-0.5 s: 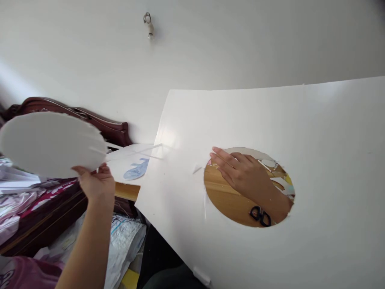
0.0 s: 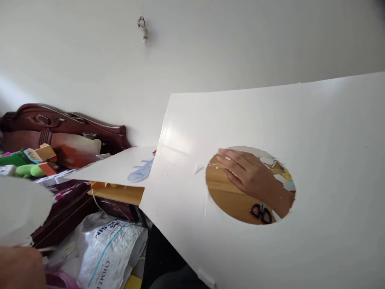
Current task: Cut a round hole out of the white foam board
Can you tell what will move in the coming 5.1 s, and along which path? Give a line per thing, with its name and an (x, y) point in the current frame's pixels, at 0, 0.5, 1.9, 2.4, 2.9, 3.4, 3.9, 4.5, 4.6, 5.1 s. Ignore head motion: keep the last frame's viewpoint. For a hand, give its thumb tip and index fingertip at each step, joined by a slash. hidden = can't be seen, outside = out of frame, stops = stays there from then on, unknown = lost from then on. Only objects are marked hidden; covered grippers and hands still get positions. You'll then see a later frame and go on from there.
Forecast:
large white foam board with round hole: (299, 183) (297, 184) (300, 119) (283, 156) (270, 182) (260, 204) stops
white foam disc: (111, 187) (178, 228) hidden (58, 234) (95, 236) (180, 225) (182, 205) (170, 201) (169, 202) (175, 211)
thin white strips of peeled film: (142, 180) (168, 216) hidden (128, 205) (144, 238) (167, 241) (189, 232) (192, 219) (192, 219) (197, 223)
right hand: (228, 169)/(218, 159) (224, 170)/(214, 162) (269, 147)/(256, 129) unknown

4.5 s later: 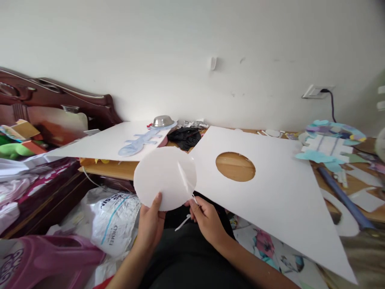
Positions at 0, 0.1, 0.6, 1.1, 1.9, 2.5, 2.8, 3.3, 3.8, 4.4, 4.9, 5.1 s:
white foam disc: (165, 179) (165, 180) (172, 189) (175, 189) (176, 194) (183, 197) (181, 194) (183, 194) (191, 194) (189, 192) (193, 206) (194, 211)
thin white strips of peeled film: (191, 197) (191, 197) (196, 200) (198, 199) (197, 209) (196, 203) (195, 202) (200, 203) (210, 197) (200, 210) (209, 224) (217, 219)
left hand: (159, 192)/(153, 182) (160, 194)/(153, 184) (167, 201)/(160, 193) (172, 202)/(167, 190) (190, 215)/(190, 206) (188, 213)/(188, 209) (187, 209)/(184, 203) (186, 207)/(183, 199) (193, 216)/(190, 205) (177, 202)/(175, 192) (184, 215)/(190, 196) (190, 229)/(191, 200)
right hand: (191, 199)/(188, 209) (191, 201)/(187, 210) (194, 205)/(194, 205) (200, 202)/(201, 214) (197, 203)/(199, 216) (196, 203)/(198, 216) (197, 203)/(201, 216) (200, 204)/(202, 217) (221, 177)/(217, 189) (205, 212)/(198, 205) (214, 210)/(206, 208) (220, 197)/(217, 202)

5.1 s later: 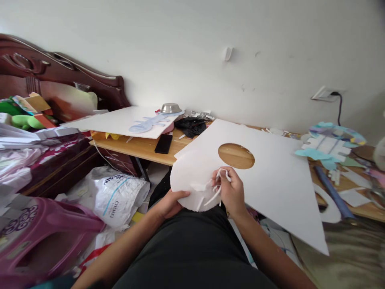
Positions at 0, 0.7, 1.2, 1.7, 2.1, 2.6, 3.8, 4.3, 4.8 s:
thin white strips of peeled film: (215, 187) (201, 188) (206, 191) (211, 175) (208, 191) (197, 192) (208, 190) (213, 189) (221, 190)
left hand: (190, 193)/(192, 174) (189, 188)/(189, 172) (189, 192)/(190, 174) (185, 186)/(185, 174) (190, 190)/(192, 179) (193, 195)/(194, 183) (194, 197)/(195, 186) stops
right hand: (221, 169)/(217, 174) (192, 192)/(194, 180) (212, 183)/(203, 180) (214, 174)/(204, 169) (204, 201)/(198, 202) (202, 194)/(197, 199) (210, 188)/(209, 190) (215, 186)/(215, 187) (230, 183)/(229, 185)

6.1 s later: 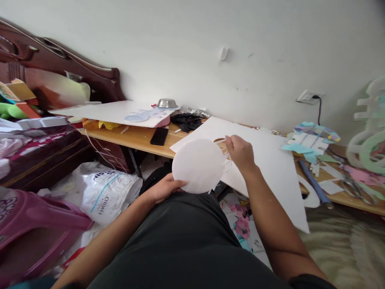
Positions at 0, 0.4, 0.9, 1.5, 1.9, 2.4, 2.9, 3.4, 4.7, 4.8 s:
white foam disc: (198, 165) (182, 152) (182, 153) (188, 171) (194, 178) (197, 160) (206, 163) (210, 162) (175, 154) (176, 154)
thin white strips of peeled film: (224, 153) (275, 158) hidden hidden hidden hidden hidden hidden hidden hidden
left hand: (187, 182)/(189, 177) (173, 174)/(178, 166) (174, 167)/(173, 158) (161, 157)/(170, 153) (180, 176)/(173, 160) (182, 167)/(176, 158) (195, 187)/(177, 149) (212, 209)/(206, 163) (178, 149)/(169, 131) (179, 150)/(171, 131)
right hand: (227, 137)/(231, 147) (285, 137)/(288, 151) (264, 198)/(258, 170) (203, 179)/(197, 164) (211, 182)/(203, 167) (208, 173)/(214, 155) (212, 193)/(218, 155) (218, 212)/(216, 160) (175, 175)/(185, 151) (174, 175)/(184, 151)

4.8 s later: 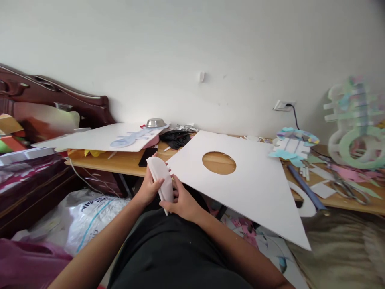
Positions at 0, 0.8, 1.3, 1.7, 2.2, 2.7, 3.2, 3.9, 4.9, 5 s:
white foam disc: (162, 179) (170, 184) (172, 185) (164, 181) (166, 175) (170, 177) (176, 195) (177, 189) (176, 177) (176, 177)
left hand: (163, 177)/(156, 155) (175, 181)/(172, 165) (175, 184)/(177, 169) (160, 183)/(163, 158) (155, 172)/(155, 162) (152, 179)/(154, 170) (169, 200)/(172, 188) (175, 193)/(174, 188) (172, 183)/(174, 178) (171, 183)/(173, 177)
right hand: (161, 203)/(172, 173) (161, 206)/(173, 179) (161, 207)/(174, 177) (158, 204)/(174, 173) (171, 191)/(189, 161) (185, 179)/(187, 170) (184, 196)/(182, 189) (181, 188)/(183, 189) (181, 180)/(182, 171) (180, 179)/(181, 171)

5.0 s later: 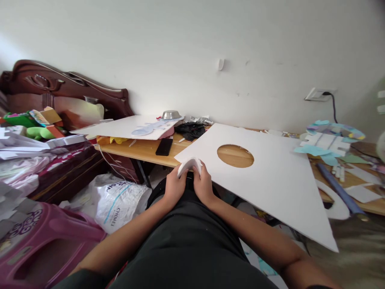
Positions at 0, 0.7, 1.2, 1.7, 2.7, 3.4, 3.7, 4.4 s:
white foam disc: (191, 165) (193, 164) (191, 165) (192, 165) (194, 186) (197, 192) (199, 186) (182, 182)
left hand: (187, 170)/(189, 165) (191, 171)/(191, 160) (192, 174)/(190, 161) (195, 177)/(190, 160) (186, 175)/(185, 184) (193, 178)/(196, 188) (193, 169)/(200, 179) (181, 187)/(176, 193)
right hand: (195, 167)/(196, 160) (194, 168)/(197, 159) (188, 169)/(194, 160) (190, 170)/(195, 157) (206, 183)/(202, 178) (211, 185)/(194, 181) unknown

